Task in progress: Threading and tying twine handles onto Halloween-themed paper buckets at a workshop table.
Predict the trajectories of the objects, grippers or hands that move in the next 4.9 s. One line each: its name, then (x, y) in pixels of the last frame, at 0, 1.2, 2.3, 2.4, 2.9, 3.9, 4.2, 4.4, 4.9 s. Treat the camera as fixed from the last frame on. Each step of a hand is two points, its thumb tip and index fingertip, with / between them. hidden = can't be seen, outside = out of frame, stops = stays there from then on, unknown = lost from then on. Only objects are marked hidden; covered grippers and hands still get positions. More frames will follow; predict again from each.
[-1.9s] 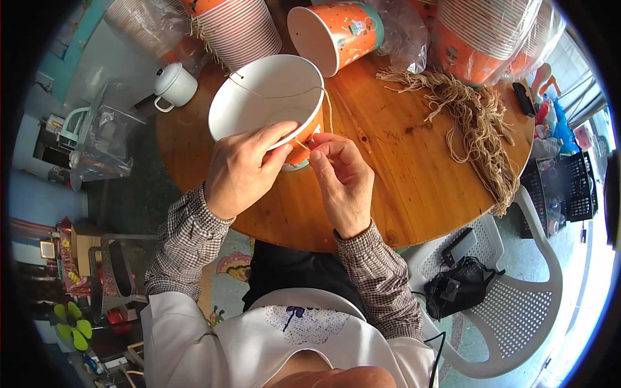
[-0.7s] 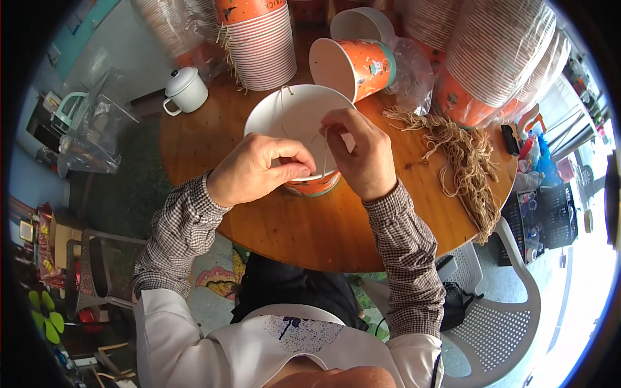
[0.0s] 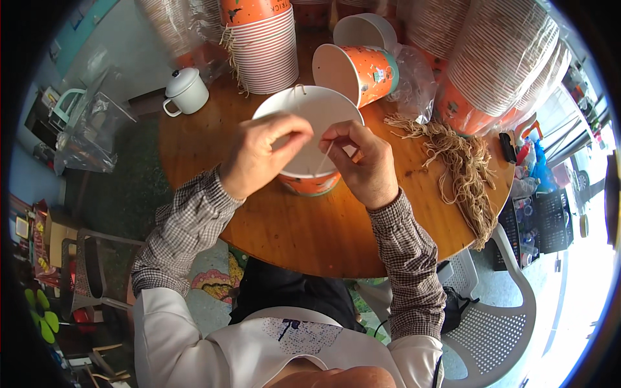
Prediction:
orange Halloween paper bucket: (309, 136) (299, 77) (293, 88) (292, 98) (297, 93) (296, 91) (294, 91) (294, 91) (299, 93)
strand of twine: (326, 148) (314, 90) (304, 101) (298, 99) (308, 95) (314, 103) (315, 102) (316, 103) (308, 107)
left hand: (307, 137)/(308, 132) (271, 97)/(282, 85) (283, 107)/(281, 106) (287, 96)/(285, 96) (307, 104)/(307, 103) (310, 113)/(311, 98) (301, 110)/(303, 100) (297, 110)/(300, 108) (313, 126)/(307, 117)
right hand: (329, 148)/(328, 136) (312, 113)/(314, 109) (310, 120)/(307, 113) (311, 112)/(312, 102) (316, 107)/(318, 97) (329, 97)/(329, 93) (335, 91)/(336, 86) (335, 90)/(335, 86) (327, 103)/(325, 100)

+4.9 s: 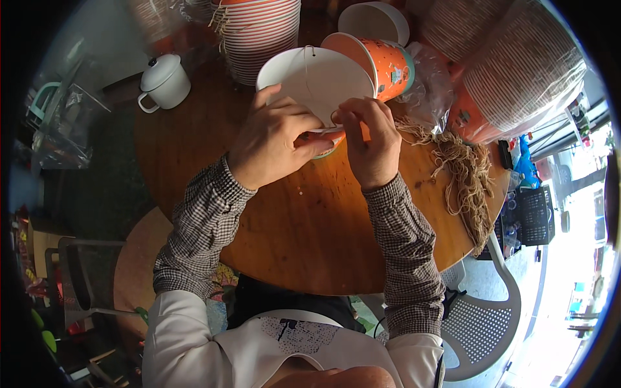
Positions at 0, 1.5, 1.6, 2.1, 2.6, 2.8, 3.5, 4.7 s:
orange Halloween paper bucket: (315, 96) (319, 113) (319, 115) stops
left hand: (330, 137)/(323, 126) (323, 125)/(327, 121) (319, 123)/(324, 122) (305, 111)/(319, 103) (316, 116)/(325, 113) (315, 116)/(324, 110) (314, 112)/(315, 105) (309, 115)/(315, 123)
right hand: (348, 111)/(347, 108) (333, 124)/(336, 115) (341, 119)/(346, 110) (330, 131)/(328, 123) (332, 122)/(333, 110) (332, 124)/(337, 114) (331, 124)/(339, 118) (329, 136)/(335, 121)

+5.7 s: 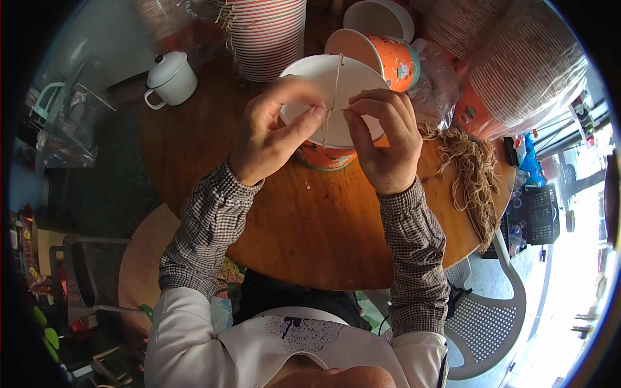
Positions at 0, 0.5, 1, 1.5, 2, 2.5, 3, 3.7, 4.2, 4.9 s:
orange Halloween paper bucket: (332, 110) (336, 112) (334, 112) (330, 108) (343, 110) (352, 100) (344, 97) (339, 60) outside outside
strand of twine: (331, 110) (336, 115) (332, 108) (339, 109) (359, 108) (367, 109) (360, 120) (298, 106) (260, 55) (216, 1)
left hand: (323, 112)/(321, 108) (318, 124)/(317, 121) (306, 105)/(305, 103) (332, 120)/(328, 114) (329, 121)/(324, 122) (333, 125)/(330, 125) (333, 138)/(338, 132) (297, 92)/(296, 81) outside outside
right hand: (353, 113)/(358, 106) (357, 110)/(362, 106) (356, 110)/(362, 102) (347, 116)/(355, 103) (405, 99)/(407, 86) (411, 96)/(412, 88) (395, 102)/(395, 96) (357, 133)/(355, 129) (347, 135)/(345, 130) (353, 136)/(351, 130)

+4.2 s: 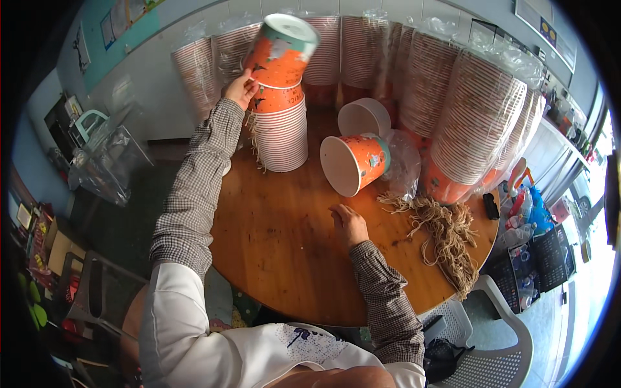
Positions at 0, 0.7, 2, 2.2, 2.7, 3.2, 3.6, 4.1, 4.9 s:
orange Halloween paper bucket: (281, 50) (276, 78) (285, 101) stops
orange Halloween paper bucket: (355, 163) (355, 163) (321, 178) (327, 173) stops
strand of twine: (277, 154) (250, 110) hidden hidden hidden hidden hidden hidden hidden
strand of twine: hidden hidden hidden hidden hidden hidden (360, 220) (371, 217) (354, 235)
left hand: (251, 68)/(252, 70) (265, 61)/(256, 43) (287, 176)/(285, 157) (292, 204)/(292, 186) (356, 225)/(362, 223) (359, 226)/(360, 226) (361, 219)/(352, 224) (354, 214)/(350, 216) (346, 227)/(341, 227)
right hand: (337, 212)/(335, 208) (342, 213)/(341, 209) (419, 210)/(422, 208) (418, 218)/(423, 218) (428, 213)/(429, 214) (388, 213)/(391, 211) (365, 222)/(364, 219) (408, 219)/(409, 217) (403, 198)/(404, 201)

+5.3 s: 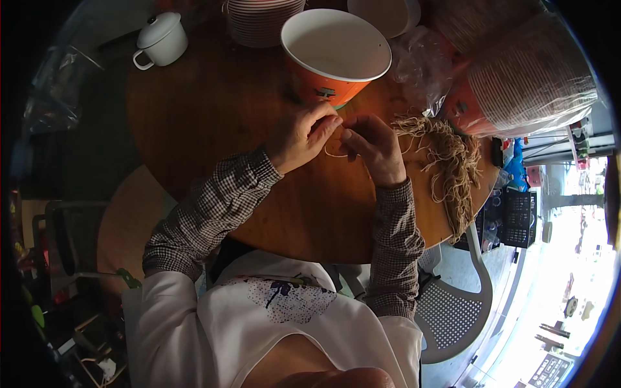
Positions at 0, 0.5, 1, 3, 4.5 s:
orange Halloween paper bucket: (335, 56) (335, 56) (335, 56) (304, 89) (324, 109)
strand of twine: (332, 151) (333, 147) (333, 153) (393, 163) (358, 151)
left hand: (340, 121)/(336, 120) (335, 124)/(336, 118) (335, 120)/(334, 115) (322, 133)/(338, 109) (319, 145)/(318, 139)
right hand: (347, 130)/(347, 125) (347, 128)/(350, 125) (347, 127)/(345, 129) (360, 143)/(355, 139) (376, 156)/(385, 148)

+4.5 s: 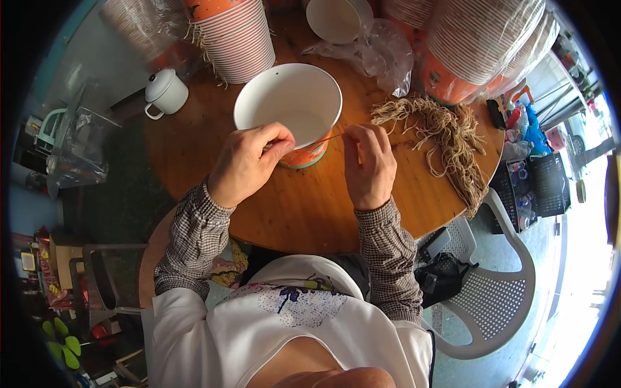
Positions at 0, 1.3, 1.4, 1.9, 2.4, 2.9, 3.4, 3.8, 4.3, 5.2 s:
orange Halloween paper bucket: (289, 113) (274, 111) (267, 114) (265, 111) (273, 110) (273, 105) (271, 107) (283, 109) stops
strand of twine: (325, 139) (299, 133) (310, 133) (296, 160) (281, 160) (286, 145) (305, 140) (306, 143) (313, 160) (304, 163)
left hand: (289, 141)/(287, 137) (281, 143)/(276, 140) (273, 139)/(270, 137) (283, 145)/(276, 142) (283, 135)/(276, 133) (282, 122)/(276, 119) (278, 119)/(280, 116) (292, 134)/(292, 130) (295, 134)/(293, 133) (289, 130)/(288, 129)
right hand: (347, 140)/(351, 130) (312, 130)/(312, 119) (341, 122)/(340, 114) (314, 150)/(321, 136) (283, 163)/(293, 152) (290, 150)/(297, 147) (331, 139)/(330, 132) (304, 120)/(301, 110) (308, 117)/(306, 109) (307, 133)/(315, 130)

